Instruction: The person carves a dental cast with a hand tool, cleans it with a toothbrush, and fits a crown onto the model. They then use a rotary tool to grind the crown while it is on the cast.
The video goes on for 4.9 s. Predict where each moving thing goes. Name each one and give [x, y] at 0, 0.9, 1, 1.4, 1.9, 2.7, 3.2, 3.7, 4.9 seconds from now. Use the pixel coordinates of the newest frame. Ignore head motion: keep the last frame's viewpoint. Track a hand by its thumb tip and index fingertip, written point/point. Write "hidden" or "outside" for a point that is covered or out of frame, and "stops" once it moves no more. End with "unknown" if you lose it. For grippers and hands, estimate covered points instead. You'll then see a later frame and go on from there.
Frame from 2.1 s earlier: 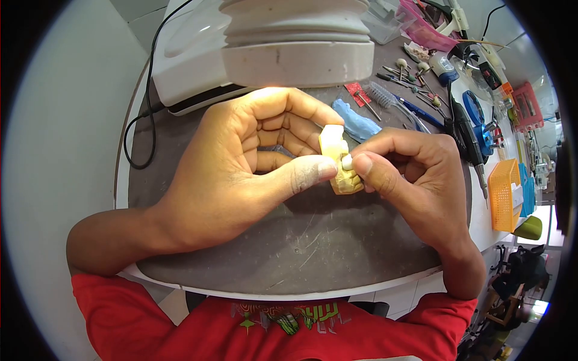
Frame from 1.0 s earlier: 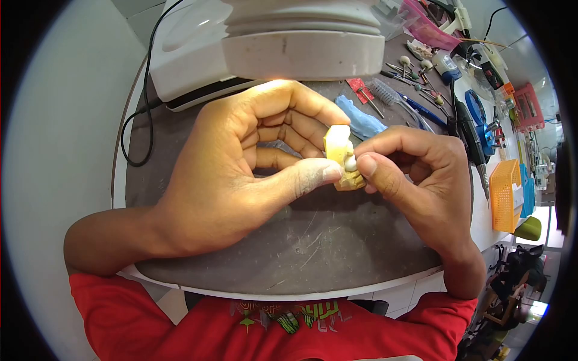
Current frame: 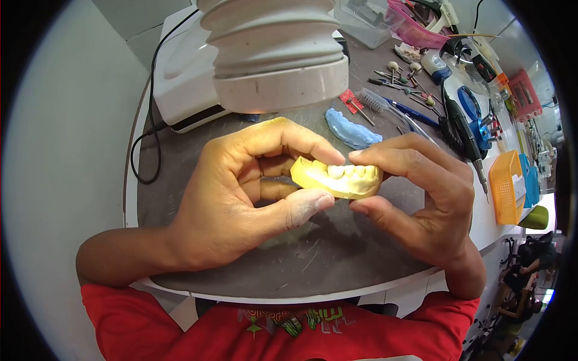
yellow dental cast: [337, 180] [334, 202] [334, 202] [334, 198] [345, 170] [345, 190] [340, 176] [337, 202] [310, 198]
white dental crown: [336, 171] [334, 195] [334, 195] [334, 190] [330, 176] [327, 188] [322, 175] [327, 187] [316, 181]
left hand: [324, 202]/[333, 149] [321, 230]/[334, 189] [322, 228]/[334, 188] [320, 224]/[331, 183] [314, 190]/[318, 117] [321, 192]/[338, 149] [316, 170]/[331, 118] [322, 180]/[336, 142] [306, 160]/[335, 171]
right hand: [358, 206]/[366, 157] [354, 227]/[361, 160] [354, 227]/[361, 160] [354, 232]/[360, 157] [371, 201]/[374, 141] [347, 248]/[387, 194] [350, 233]/[385, 173] [330, 268]/[365, 208] [349, 187]/[351, 154]

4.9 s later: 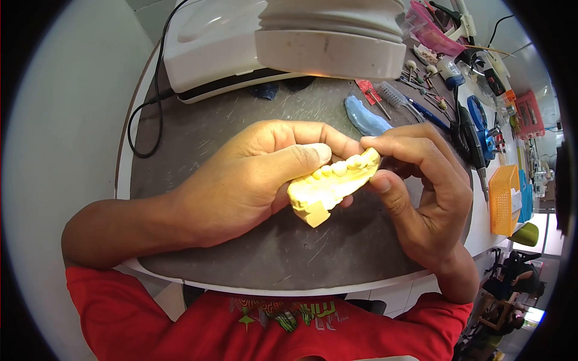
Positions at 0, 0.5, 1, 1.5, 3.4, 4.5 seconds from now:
yellow dental cast: [331, 185] [332, 186] [351, 194] [347, 161] [363, 176] [361, 176]
white dental crown: [340, 168] [340, 167] [352, 181] [343, 160] [366, 166] [365, 166]
left hand: [336, 143]/[358, 159] [336, 149]/[360, 161] [354, 175]/[364, 140] [339, 153]/[343, 115] [348, 204]/[349, 151] [343, 211]/[339, 150]
right hand: [374, 177]/[376, 144] [373, 176]/[376, 143] [382, 166]/[382, 136] [383, 179]/[385, 153] unknown

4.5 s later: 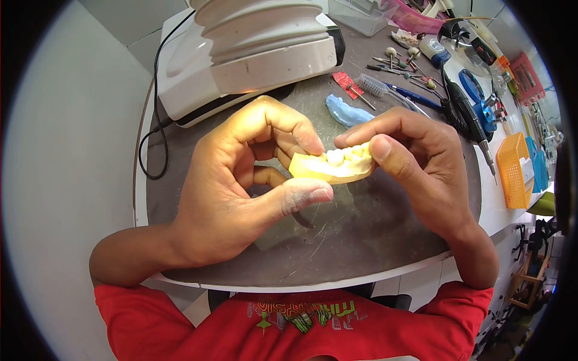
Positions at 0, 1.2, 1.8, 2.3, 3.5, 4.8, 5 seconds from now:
yellow dental cast: [333, 167] [327, 166] [316, 135] [315, 129] [307, 138] stops
white dental crown: [335, 157] [333, 159] [316, 133] [316, 126] [309, 134] [316, 133] [316, 132]
black and silver rotary handpiece: [470, 121] [470, 121] [470, 121] hidden [507, 133] [394, 165] [393, 165]
left hand: [322, 202]/[308, 146] [319, 195]/[305, 134] [311, 139]/[311, 111] [306, 135]/[309, 100] [304, 151]/[303, 115] [308, 154]/[311, 116] [306, 154]/[312, 115]

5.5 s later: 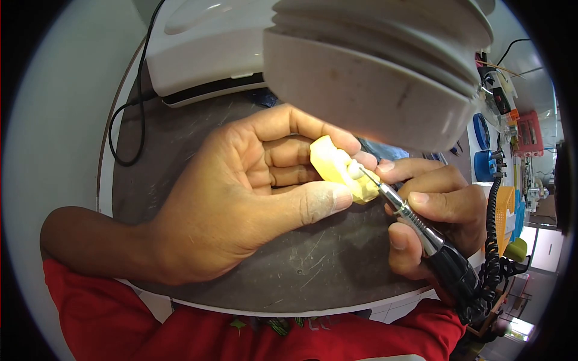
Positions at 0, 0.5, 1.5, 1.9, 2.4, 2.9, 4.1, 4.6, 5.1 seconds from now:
black and silver rotary handpiece: [436, 245] [435, 254] stops

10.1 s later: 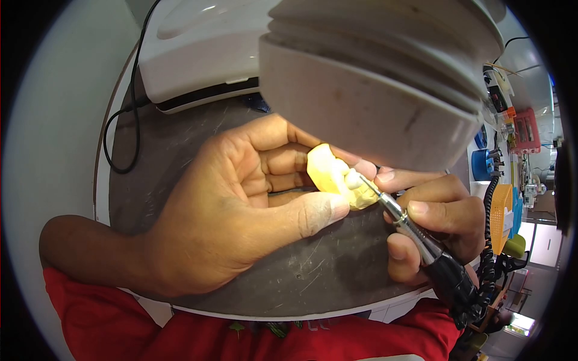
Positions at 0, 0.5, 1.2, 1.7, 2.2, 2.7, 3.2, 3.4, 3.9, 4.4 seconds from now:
black and silver rotary handpiece: [434, 257] [433, 258] [433, 258] [433, 257] [434, 258] [431, 258] [440, 255] [455, 225] [443, 220] [441, 220]
right hand: [382, 250]/[416, 206] [385, 248]/[416, 206] [386, 247]/[415, 205] [386, 245]/[415, 204] [383, 256]/[416, 207] [381, 252]/[414, 207] [389, 253]/[423, 198] [395, 225]/[426, 164] [378, 208]/[409, 153] [387, 214]/[408, 153]

